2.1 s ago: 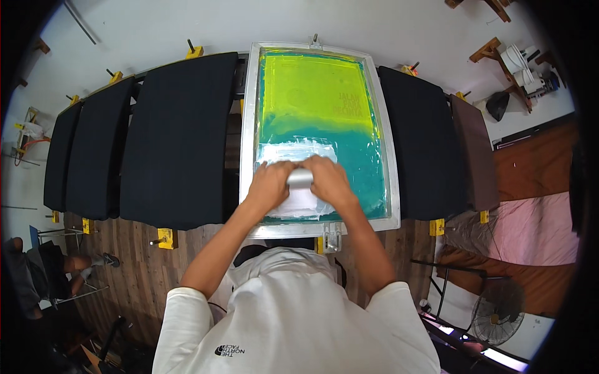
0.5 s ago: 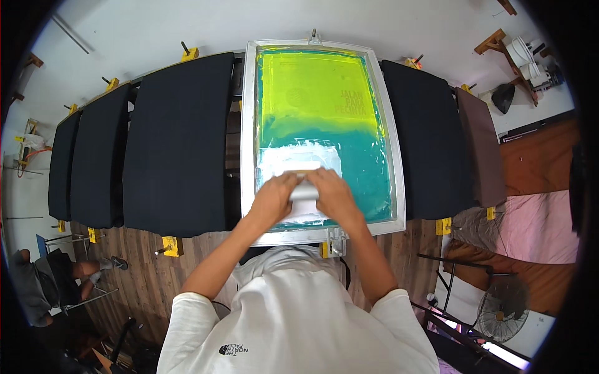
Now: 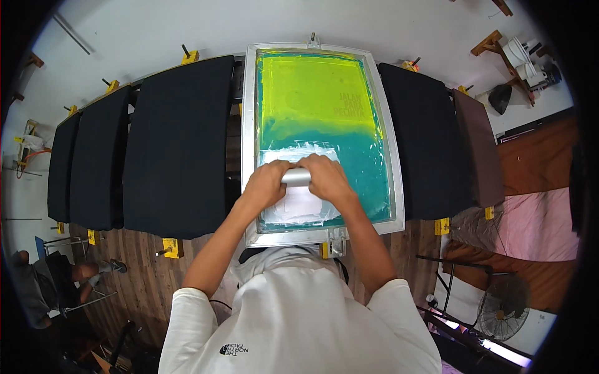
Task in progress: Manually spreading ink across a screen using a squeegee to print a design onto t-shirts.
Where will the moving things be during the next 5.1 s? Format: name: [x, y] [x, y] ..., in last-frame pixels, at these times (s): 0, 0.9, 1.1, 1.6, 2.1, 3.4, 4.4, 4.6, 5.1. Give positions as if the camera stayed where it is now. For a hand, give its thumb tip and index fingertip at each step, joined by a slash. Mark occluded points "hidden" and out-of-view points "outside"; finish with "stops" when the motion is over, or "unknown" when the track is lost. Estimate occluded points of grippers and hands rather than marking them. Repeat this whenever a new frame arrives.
squeegee with silver metal handle: [297, 175] [300, 200] [304, 232] [291, 192] [306, 223] [304, 212] [304, 226] [301, 187] [299, 188]
left hand: [280, 184]/[294, 168] [282, 214]/[297, 191] [285, 241]/[299, 219] [280, 206]/[283, 185] [293, 236]/[301, 213] [286, 228]/[298, 209] [283, 235]/[297, 214] [280, 199]/[293, 176] [279, 198]/[293, 176]
right hand: [315, 182]/[302, 171] [316, 208]/[305, 193] [320, 233]/[307, 219] [307, 189]/[291, 183] [326, 224]/[309, 215] [321, 223]/[309, 204] [322, 229]/[307, 215] [316, 192]/[304, 178] [312, 193]/[300, 181]

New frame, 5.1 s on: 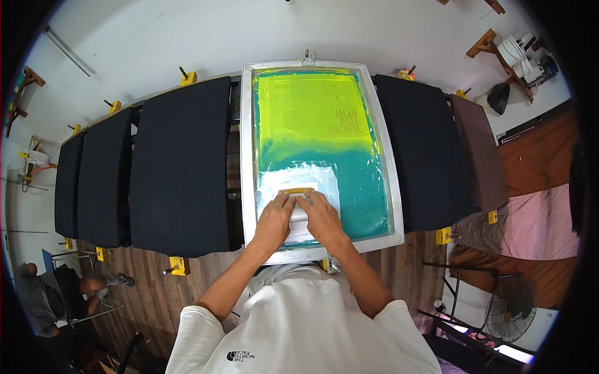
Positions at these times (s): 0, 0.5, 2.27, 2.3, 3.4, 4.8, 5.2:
squeegee with silver metal handle: [299, 207] [300, 210] [303, 234] [303, 234] [307, 245] [307, 200] [310, 240]
left hand: [280, 216]/[292, 195] [282, 221]/[294, 201] [285, 246]/[298, 223] [285, 246]/[298, 224] [291, 256]/[302, 234] [291, 210]/[299, 197] [293, 248]/[302, 232]
right hand: [311, 211]/[299, 199] [314, 216]/[302, 204] [320, 240]/[306, 225] [321, 241]/[306, 225] [323, 250]/[309, 234] [318, 205]/[310, 196] [325, 244]/[311, 231]

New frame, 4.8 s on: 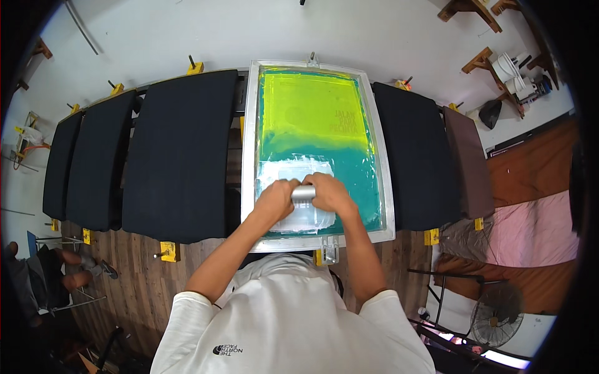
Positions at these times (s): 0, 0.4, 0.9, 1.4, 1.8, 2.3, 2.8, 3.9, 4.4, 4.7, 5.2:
squeegee with silver metal handle: [303, 192] [305, 231] [310, 232] [302, 224] [288, 188] [300, 221] [311, 204] [301, 186] [303, 219] [292, 195] [293, 186]
left hand: [288, 200]/[297, 188] [288, 238]/[297, 222] [294, 238]/[302, 227] [287, 232]/[299, 215] [274, 195]/[281, 186] [285, 235]/[290, 220] [292, 209]/[307, 198] [285, 191]/[296, 181] [288, 226]/[297, 214] [277, 202]/[287, 187] [280, 193]/[293, 178]
right hand: [314, 197]/[307, 188] [319, 235]/[306, 222] [321, 238]/[309, 223] [316, 233]/[305, 218] [301, 192]/[291, 181] [316, 223]/[302, 217] [321, 211]/[316, 199] [314, 190]/[306, 180] [317, 224]/[306, 211] [307, 200]/[298, 188] [309, 187]/[303, 180]

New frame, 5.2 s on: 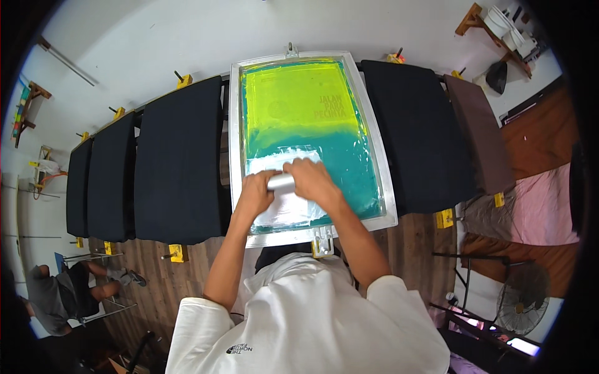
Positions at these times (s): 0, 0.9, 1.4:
squeegee with silver metal handle: [281, 181] [289, 197] [293, 180]
left hand: [269, 189]/[280, 173] [274, 204]/[282, 189] [278, 187]/[284, 176]
right hand: [298, 180]/[290, 173] [303, 199]/[293, 188] [305, 183]/[296, 172]

